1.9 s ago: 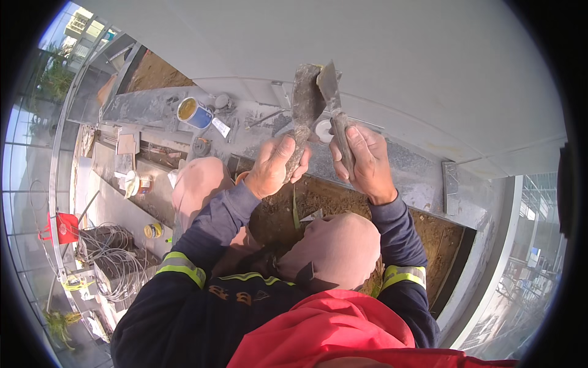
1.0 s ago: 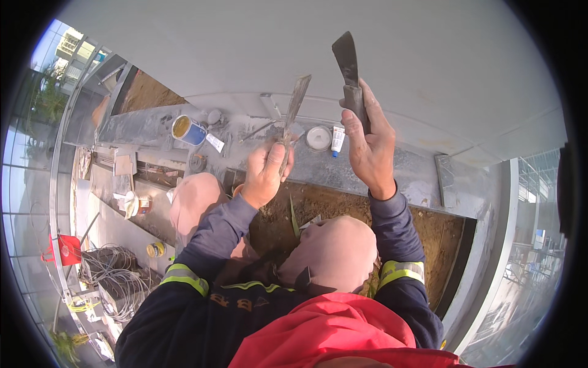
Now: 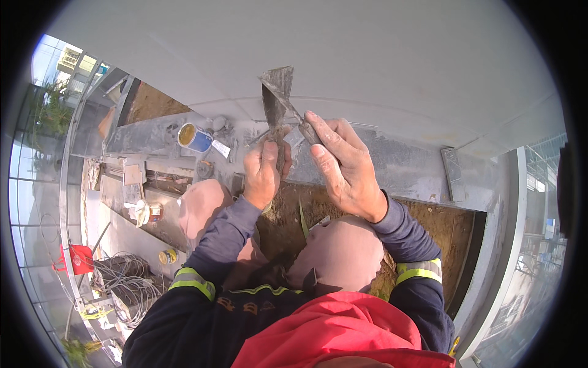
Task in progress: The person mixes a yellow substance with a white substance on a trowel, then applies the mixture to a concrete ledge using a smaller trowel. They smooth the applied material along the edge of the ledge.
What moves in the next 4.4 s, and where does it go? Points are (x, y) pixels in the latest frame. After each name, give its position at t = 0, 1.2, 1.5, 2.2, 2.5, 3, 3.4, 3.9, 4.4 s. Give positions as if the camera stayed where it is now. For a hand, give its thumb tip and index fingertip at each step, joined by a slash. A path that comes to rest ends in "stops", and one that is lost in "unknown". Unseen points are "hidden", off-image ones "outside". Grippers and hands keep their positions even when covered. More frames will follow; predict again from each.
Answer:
wide-blade putty knife: (277, 115) (287, 106) (289, 109) (290, 118) (289, 137) (273, 141) (268, 143) (270, 147) (274, 151)
narrow-blade putty knife: (296, 115) (345, 129) (360, 128) (333, 123) (428, 135) (465, 224) (470, 216) (468, 212) (466, 209)
left hand: (268, 139)/(287, 132) (280, 142)/(267, 126) (281, 143)/(269, 126) (282, 151)/(272, 131) (277, 160)/(272, 143) (261, 161)/(255, 148) (256, 161)/(250, 147) (260, 165)/(253, 151) (262, 168)/(259, 152)
right hand: (317, 149)/(312, 110) (356, 149)/(352, 144) (367, 154)/(363, 147) (345, 149)/(339, 140) (431, 157)/(431, 141) (457, 223)/(462, 224) (463, 214)/(468, 218) (463, 209)/(468, 212) (462, 209)/(467, 211)

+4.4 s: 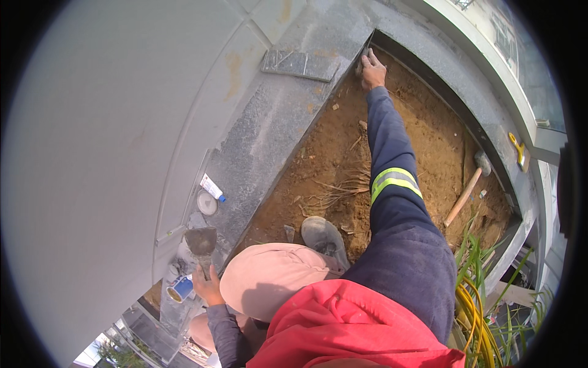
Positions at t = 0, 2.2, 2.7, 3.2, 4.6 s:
wide-blade putty knife: (203, 250) hidden (157, 326) (159, 325) (140, 317)
narrow-blade putty knife: (366, 50) (336, 138) (305, 145) (312, 153) (340, 104)
right hand: (362, 56)/(369, 49) (345, 141)/(338, 133) (316, 148)/(307, 140) (321, 155)/(312, 148) (346, 115)/(342, 109)

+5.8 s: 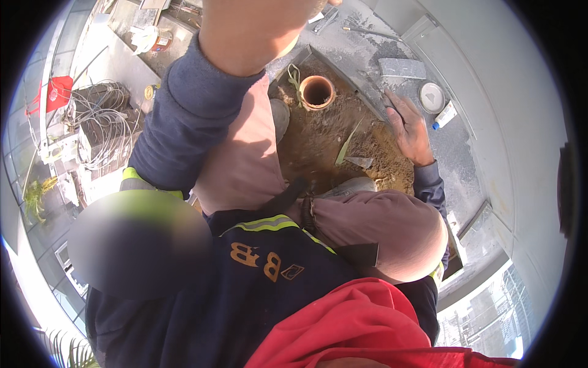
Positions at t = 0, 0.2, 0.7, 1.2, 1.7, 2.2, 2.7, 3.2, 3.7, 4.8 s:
wide-blade putty knife: (237, 9) (221, 15) (192, 27) (108, 47) (106, 58) (105, 70) (104, 80) (104, 80) (109, 69) (107, 78)
narrow-blade putty knife: (381, 99) (359, 76) (344, 56) (394, 46) (356, 60) (334, 58) (351, 54) (333, 70) (324, 60) (329, 67)
right hand: (389, 110)/(389, 92) (372, 85)/(366, 67) (358, 65)/(350, 46) (392, 65)/(402, 48) (368, 75)/(364, 54) (351, 64)/(341, 49) (364, 69)/(359, 51) (342, 87)/(342, 72) (332, 82)/(330, 69) (339, 83)/(336, 72)

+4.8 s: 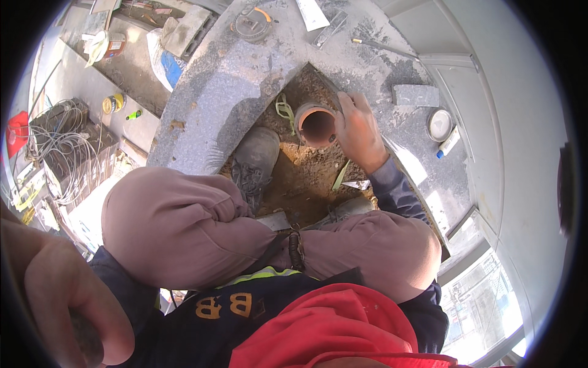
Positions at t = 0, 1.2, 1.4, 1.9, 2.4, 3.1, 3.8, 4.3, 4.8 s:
wide-blade putty knife: (84, 336) (98, 337) (96, 341) hidden hidden (177, 36) (192, 27) (188, 27) (185, 26)
narrow-blade putty knife: (331, 92) (337, 98) (327, 85) (361, 104) (419, 101) outside outside outside outside
right hand: (343, 113)/(340, 98) (347, 113)/(344, 99) (343, 104)/(338, 88) (370, 127)/(372, 110) (429, 131)/(415, 122) outside outside outside outside

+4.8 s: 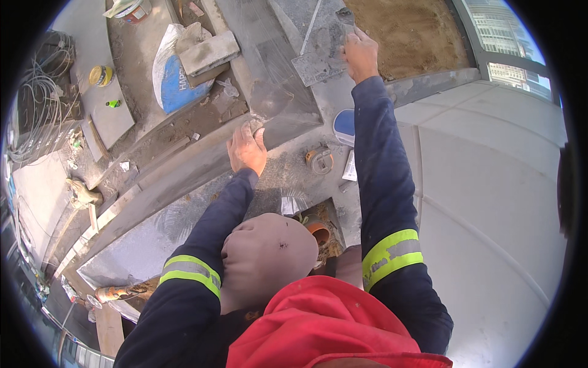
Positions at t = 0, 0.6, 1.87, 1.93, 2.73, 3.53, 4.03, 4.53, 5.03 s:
wide-blade putty knife: (265, 107) (272, 115) (316, 125) (317, 120) (356, 104) (356, 99) (354, 96) (337, 86) (425, 237)
narrow-blade putty knife: (347, 26) (403, 185) (392, 138) (387, 132) (384, 131) (388, 132) (376, 130) (421, 164) (456, 272)
left hand: (261, 130)/(248, 124) (264, 136)/(256, 123) (299, 155)/(284, 138) (305, 149)/(289, 132) (355, 133)/(337, 118) (356, 133)/(331, 107) (354, 130)/(330, 106) (331, 125)/(308, 98) (397, 253)/(413, 220)
right hand: (349, 36)/(348, 29) (398, 212)/(406, 194) (395, 139)/(402, 139) (391, 130)/(398, 131) (390, 136)/(391, 130) (394, 141)/(395, 139) (382, 135)/(384, 127) (428, 177)/(433, 163) (447, 288)/(456, 273)

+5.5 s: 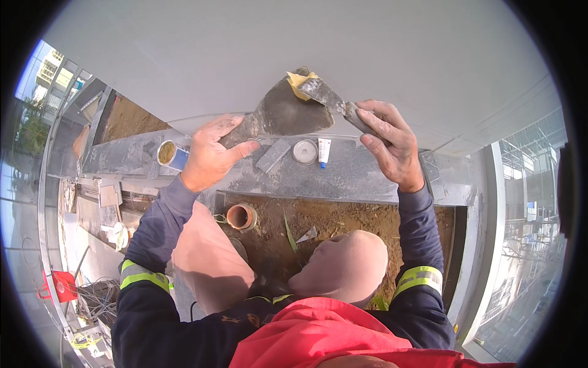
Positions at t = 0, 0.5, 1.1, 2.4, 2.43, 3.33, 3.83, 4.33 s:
wide-blade putty knife: (280, 113) (297, 116) (311, 117) (320, 124) (322, 123) (338, 136) (319, 105) (306, 100)
narrow-blade putty knife: (342, 106) (383, 106) (359, 92) (350, 143) (352, 144) (355, 152) (333, 148) (282, 101)
left hand: (253, 147)/(241, 121) (286, 153)/(280, 134) (296, 147)/(293, 136) (305, 150)/(304, 141) (304, 149)/(302, 140) (322, 162)/(308, 146) (314, 144)/(298, 129) (304, 136)/(289, 117)
right hand: (361, 137)/(356, 110) (392, 146)/(392, 120) (363, 131)/(364, 101) (364, 145)/(336, 150) (365, 155)/(337, 160) (347, 162)/(360, 141) (338, 164)/(329, 154) (291, 123)/(284, 113)

